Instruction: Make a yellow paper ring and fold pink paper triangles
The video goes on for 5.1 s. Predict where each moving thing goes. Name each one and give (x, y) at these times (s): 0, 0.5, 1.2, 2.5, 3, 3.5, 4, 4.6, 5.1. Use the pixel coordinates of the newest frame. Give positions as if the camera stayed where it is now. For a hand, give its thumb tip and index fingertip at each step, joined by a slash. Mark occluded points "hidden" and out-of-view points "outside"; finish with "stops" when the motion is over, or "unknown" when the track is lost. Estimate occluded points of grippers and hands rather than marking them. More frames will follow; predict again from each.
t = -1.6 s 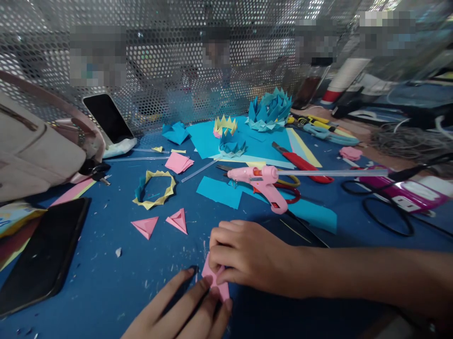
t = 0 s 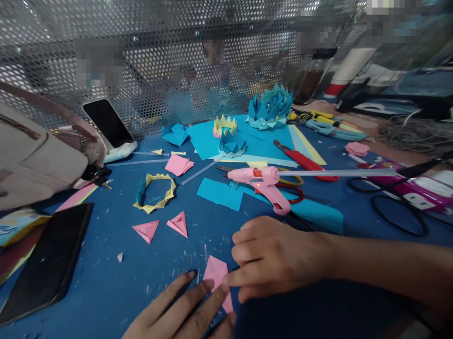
pink folded paper: (218, 279) (219, 283) (220, 283) (221, 288) (221, 288) (221, 287) (221, 283) stops
left hand: outside/(233, 315) (208, 338)/(225, 304) outside/(233, 317) (194, 318)/(220, 291) (202, 325)/(220, 292) (211, 317)/(225, 294) (216, 330)/(235, 308) (218, 326)/(235, 303) (219, 331)/(235, 303)
right hand: (238, 306)/(230, 284) (236, 289)/(235, 273) outside/(253, 317) (227, 295)/(221, 278) (229, 283)/(222, 278) (232, 290)/(231, 292) (228, 285)/(232, 278) (227, 281)/(231, 277) (224, 283)/(228, 281)

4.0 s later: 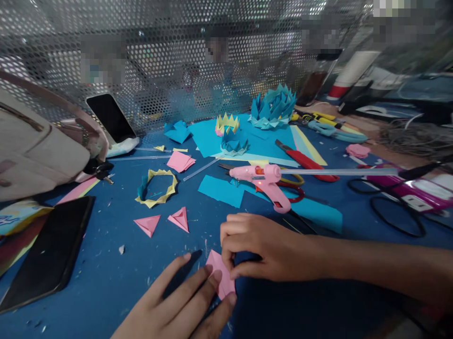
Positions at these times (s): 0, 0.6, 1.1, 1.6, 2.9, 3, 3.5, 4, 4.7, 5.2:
left hand: (216, 320)/(235, 300) (218, 317)/(235, 296) (219, 322)/(234, 296) (212, 315)/(227, 293) (214, 321)/(229, 295) (214, 322)/(229, 293) (217, 321)/(234, 298) (218, 328)/(237, 306) (214, 328)/(246, 315) (207, 328)/(235, 308)
right hand: (228, 278)/(232, 272) (227, 274)/(231, 271) (224, 277)/(228, 274) (226, 281)/(229, 271) (220, 272)/(231, 269) stops

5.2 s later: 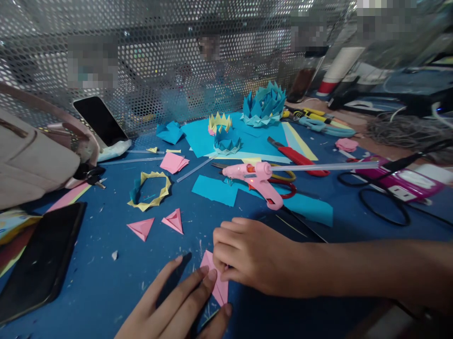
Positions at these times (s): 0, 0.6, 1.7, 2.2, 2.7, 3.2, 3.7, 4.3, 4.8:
pink folded paper: (217, 278) (216, 277) (215, 271) (220, 284) (218, 283) (220, 278) (217, 280) (217, 293) (216, 292)
left hand: (202, 328)/(230, 307) (207, 333)/(230, 302) (203, 314)/(227, 293) (219, 296)/(226, 284) (214, 293)/(215, 304) (213, 287)/(215, 301) (217, 296)/(224, 304) (229, 310)/(234, 314) (228, 310)/(233, 318)
right hand: (215, 271)/(226, 268) (214, 274)/(226, 268) (238, 272)/(226, 266) (244, 311)/(230, 294) (246, 318)/(231, 306) (247, 323)/(220, 312) (233, 301)/(226, 295) (231, 313)/(228, 301) (227, 310)/(226, 293)

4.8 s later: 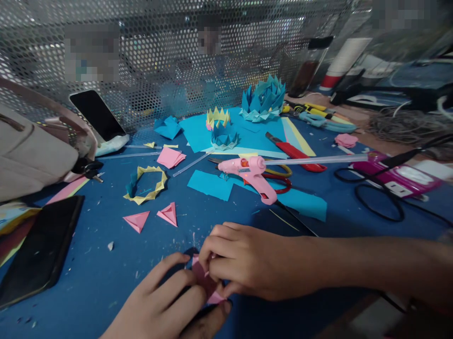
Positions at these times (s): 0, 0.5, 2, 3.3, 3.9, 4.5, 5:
pink folded paper: (206, 281) (207, 281) (207, 275) (200, 277) stops
left hand: (216, 297)/(222, 305) (220, 295)/(216, 302) (198, 288)/(203, 289) (197, 283)/(195, 288) unknown
right hand: (216, 297)/(216, 282) (217, 293)/(218, 286) (226, 291)/(219, 284) (224, 319)/(199, 314) (226, 320)/(200, 312) (225, 312)/(200, 303) (225, 316)/(207, 302)

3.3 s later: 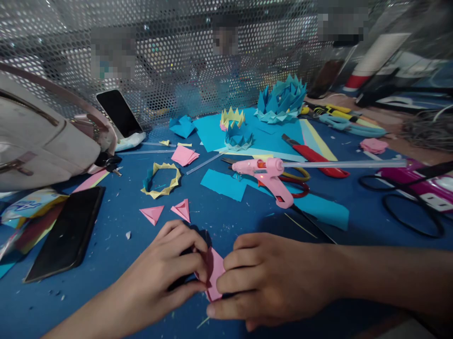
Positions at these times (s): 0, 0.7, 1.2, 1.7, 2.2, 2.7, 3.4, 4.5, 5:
right hand: (238, 318)/(212, 309) (239, 319)/(213, 308) (239, 311)/(213, 299) (239, 315)/(220, 298) (239, 317)/(219, 297) (241, 329)/(216, 311) (242, 328)/(217, 313) (236, 328)/(213, 314) (239, 338)/(215, 317)

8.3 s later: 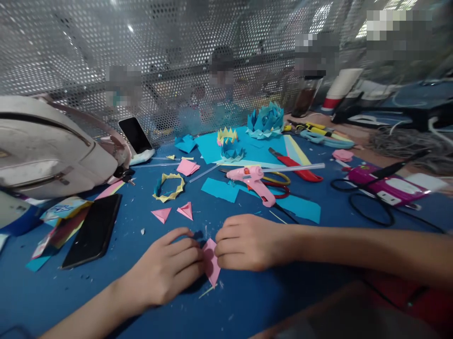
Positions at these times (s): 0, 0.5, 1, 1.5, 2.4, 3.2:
pink folded paper: (211, 261) (211, 269) (208, 259) (209, 252) (210, 256) (213, 261)
left hand: (200, 267)/(209, 266) (200, 268)/(208, 269) (202, 284)/(218, 272) (202, 272)/(216, 272) (199, 263)/(209, 264) (206, 259)/(210, 262)
right hand: (221, 258)/(225, 259) (211, 263)/(215, 255) (212, 261)/(213, 257) (218, 261)/(224, 251) (216, 250)/(218, 258) (218, 263)/(217, 258)

